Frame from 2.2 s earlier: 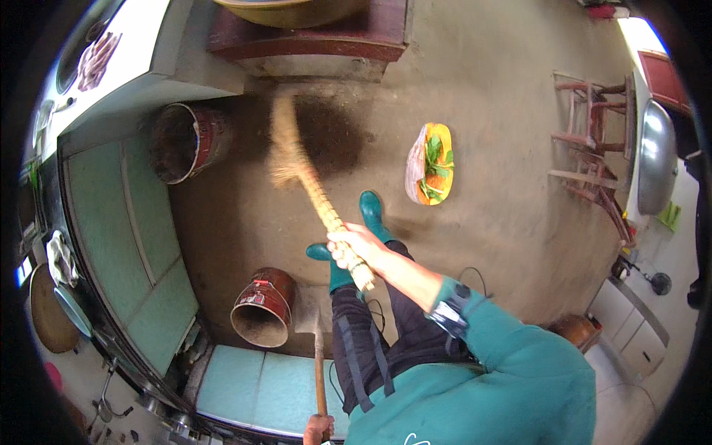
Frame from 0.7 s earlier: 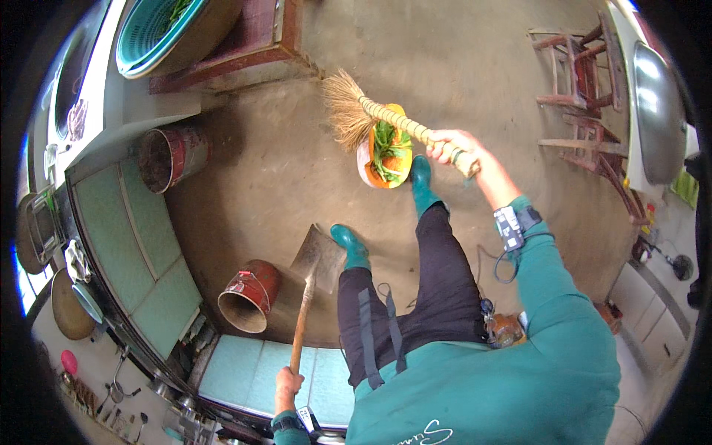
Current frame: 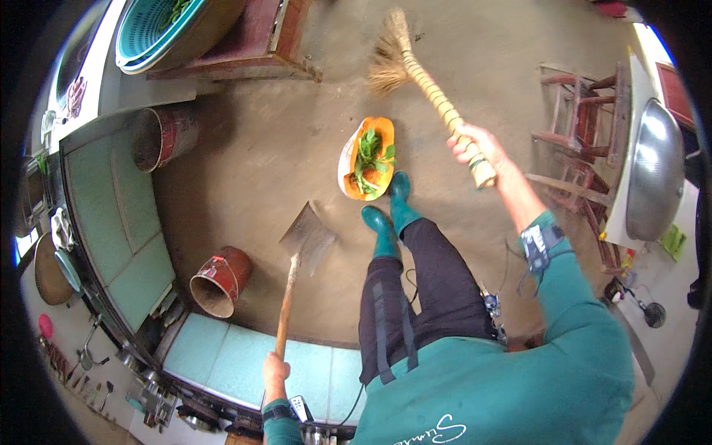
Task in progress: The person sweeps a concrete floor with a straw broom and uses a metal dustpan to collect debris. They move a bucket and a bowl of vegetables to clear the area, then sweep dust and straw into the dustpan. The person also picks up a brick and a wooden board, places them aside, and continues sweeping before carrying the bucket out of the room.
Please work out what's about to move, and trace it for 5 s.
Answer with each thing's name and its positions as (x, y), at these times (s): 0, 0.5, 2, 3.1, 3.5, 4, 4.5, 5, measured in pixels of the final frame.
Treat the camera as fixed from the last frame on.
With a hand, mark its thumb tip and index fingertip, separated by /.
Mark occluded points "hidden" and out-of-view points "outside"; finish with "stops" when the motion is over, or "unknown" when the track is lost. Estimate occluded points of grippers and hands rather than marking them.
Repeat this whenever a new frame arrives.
straw broom: (418, 76) (394, 116) (361, 40) (445, 37) (445, 37) (445, 37) (445, 37) (469, 46)
metal shovel with wooden handle: (286, 306) (289, 306) (302, 292) (287, 304) (299, 313) (318, 303) (314, 293) (286, 303)
orange pumpkin half filled with greens: (367, 159) (367, 159) (367, 159) (371, 164) (383, 118) (331, 27) (320, 33) (320, 33)
left hand: (281, 365)/(274, 362) (286, 358)/(280, 354) (308, 363)/(303, 364) (280, 375)/(277, 376) (302, 391)/(298, 392) (335, 386)/(332, 390) (304, 370)/(300, 374) (267, 372)/(262, 376)
right hand: (461, 126)/(455, 129) (446, 155)/(438, 169) (405, 81)/(391, 79) (354, 163)/(346, 162) (393, 102)/(393, 88) (344, 19)/(355, 19) (457, 57)/(471, 47) (482, 92)/(493, 84)

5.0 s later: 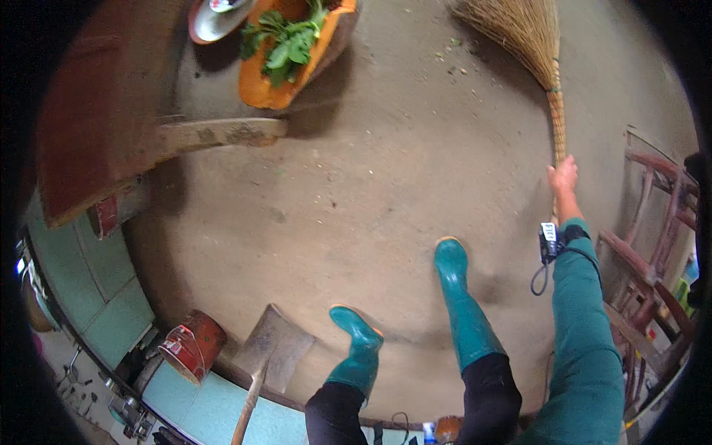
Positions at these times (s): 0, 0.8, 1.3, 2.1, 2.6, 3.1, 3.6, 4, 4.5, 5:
straw broom: (554, 95) (480, 393) (149, 339) (145, 334) (258, 350) (252, 381) hidden hidden hidden hidden
metal shovel with wooden handle: (248, 409) (254, 423) (294, 426) (297, 424) (296, 424) (278, 428) (285, 444) (304, 425) (329, 363) (407, 364)
right hand: (549, 167)/(568, 156) (548, 403)/(554, 391) (255, 329)/(281, 317) (211, 324)/(233, 314) (394, 352)/(438, 345) (375, 347)/(403, 330) (686, 182)/(688, 175) (629, 147)/(631, 153) outside unknown

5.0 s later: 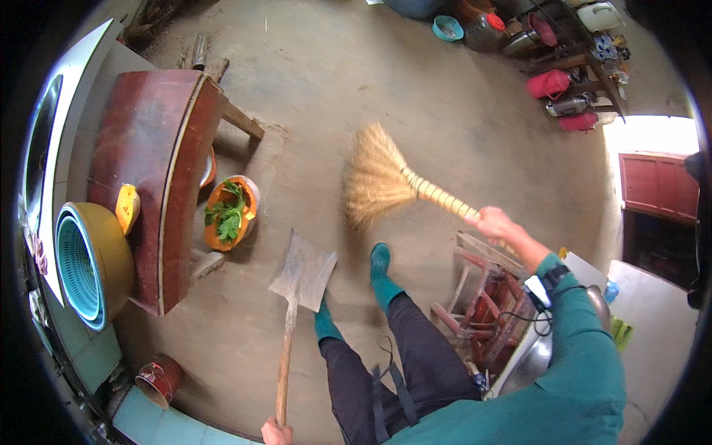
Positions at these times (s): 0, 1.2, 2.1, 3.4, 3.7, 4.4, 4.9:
straw broom: (421, 187) (443, 186) (389, 268) (340, 247) (350, 318) (289, 376) (220, 352)
metal shovel with wooden handle: (286, 350) (294, 344) (292, 325) (273, 374) (272, 379) (240, 403) (211, 405)
left hand: (288, 428)/(279, 424) (288, 410)/(281, 406) (277, 377)/(274, 370) (276, 429)/(273, 426) (275, 422)/(272, 419) (241, 427)/(241, 421) (225, 438)/(223, 434)
right hand: (466, 219)/(483, 232) (451, 232)/(452, 236) (420, 321)/(423, 315) (359, 280)/(362, 283) (412, 360)/(414, 351) (338, 428)/(339, 424) (263, 394)/(266, 392)

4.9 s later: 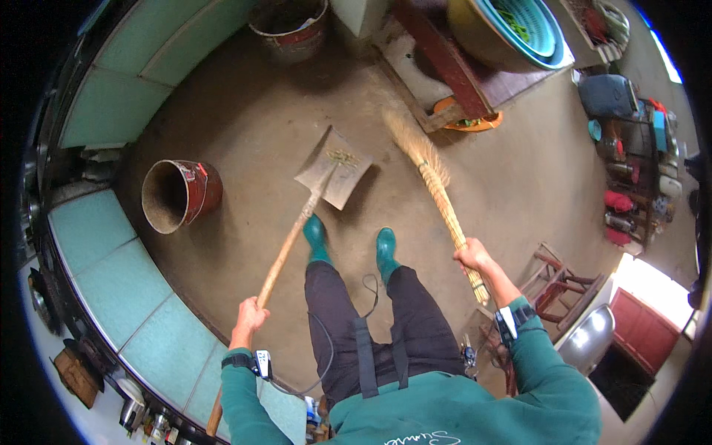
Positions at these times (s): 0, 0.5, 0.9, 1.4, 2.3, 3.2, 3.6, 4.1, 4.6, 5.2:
straw broom: (435, 187) (368, 157) (343, 116) (408, 175) (398, 201) (431, 224) (442, 285) (412, 314) (477, 319) (545, 298)
metal shovel with wooden handle: (284, 254) (238, 210) (237, 208) (210, 192) outside hidden (364, 18) (522, 110) (545, 110) (557, 129)
left hand: (266, 313)/(261, 307) (212, 266)/(210, 262) (206, 263)/(205, 258) (172, 265)/(174, 259) unknown
right hand: (455, 254)/(458, 253) (400, 215)/(409, 212) (359, 167)/(363, 167) (427, 270)/(435, 265) (380, 268)/(384, 270) (397, 258)/(395, 270) (402, 297)/(395, 303) (402, 312)/(396, 309) (479, 319)/(476, 314) (529, 306)/(528, 309)

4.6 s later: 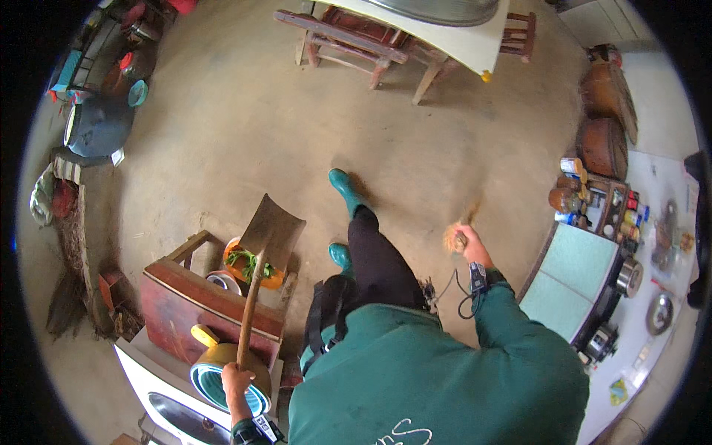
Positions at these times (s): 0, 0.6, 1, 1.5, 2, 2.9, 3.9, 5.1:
straw broom: (459, 231) (415, 106) (424, 146) (323, 134) (164, 201) (136, 224) (46, 278) (57, 255)
metal shovel with wooden handle: (250, 306) (246, 283) (253, 293) (266, 309) (274, 286) hidden (170, 247) (147, 223)
left hand: (252, 376)/(244, 372) (244, 356)/(239, 355) (246, 354)/(241, 353) (248, 353)/(248, 353) (250, 334)/(253, 340) (161, 281)/(172, 286) (107, 257)/(112, 258) (90, 225)/(88, 228)
right hand: (459, 228)/(455, 234) (429, 144)/(433, 147) (437, 181)/(438, 183) (271, 158)/(276, 159) (146, 211)/(147, 209) (110, 245)/(111, 243) (39, 281)/(40, 281) (48, 262)/(49, 260)

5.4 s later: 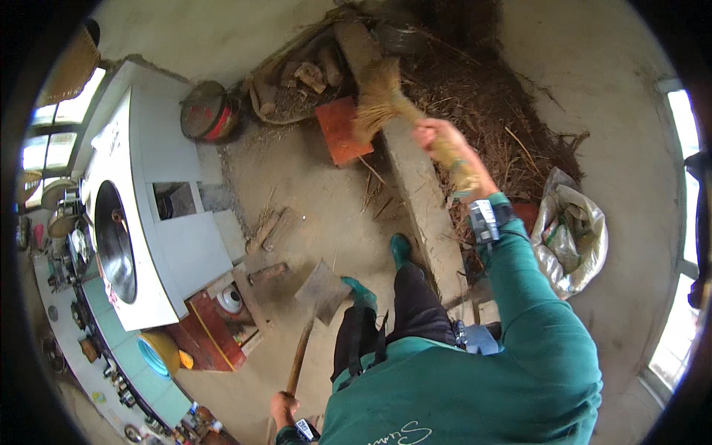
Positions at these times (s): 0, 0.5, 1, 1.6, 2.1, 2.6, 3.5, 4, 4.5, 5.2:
straw broom: (409, 113) (492, 153) (326, 271) (290, 283) stops
metal shovel with wooden handle: (300, 350) (298, 346) (249, 331) (224, 323) (224, 323) hidden hidden hidden hidden hidden
small orange wooden stool: (344, 130) (344, 130) (344, 130) (344, 130) (344, 130) (344, 130) (337, 126) (376, 277) (405, 318) (403, 319)
thin dry twig: hidden hidden hidden (362, 185) (407, 169) (398, 188) hidden hidden hidden hidden
left hand: (295, 403)/(292, 401) (285, 381)/(283, 378) (234, 346)/(233, 342) (232, 372)/(228, 368) (260, 339)/(263, 342) (250, 228)/(251, 227) (258, 214)/(263, 196) (262, 210)/(268, 193) (261, 204)/(270, 188) (256, 205)/(265, 190)
right hand: (426, 120)/(422, 126) (477, 204)/(479, 212) (303, 285)/(307, 290) (342, 250)/(343, 251) (382, 192)/(394, 191) (410, 178)/(413, 181) (340, 144)/(348, 146) (372, 294)/(374, 300) (394, 306)/(395, 305) (387, 315)/(382, 312)

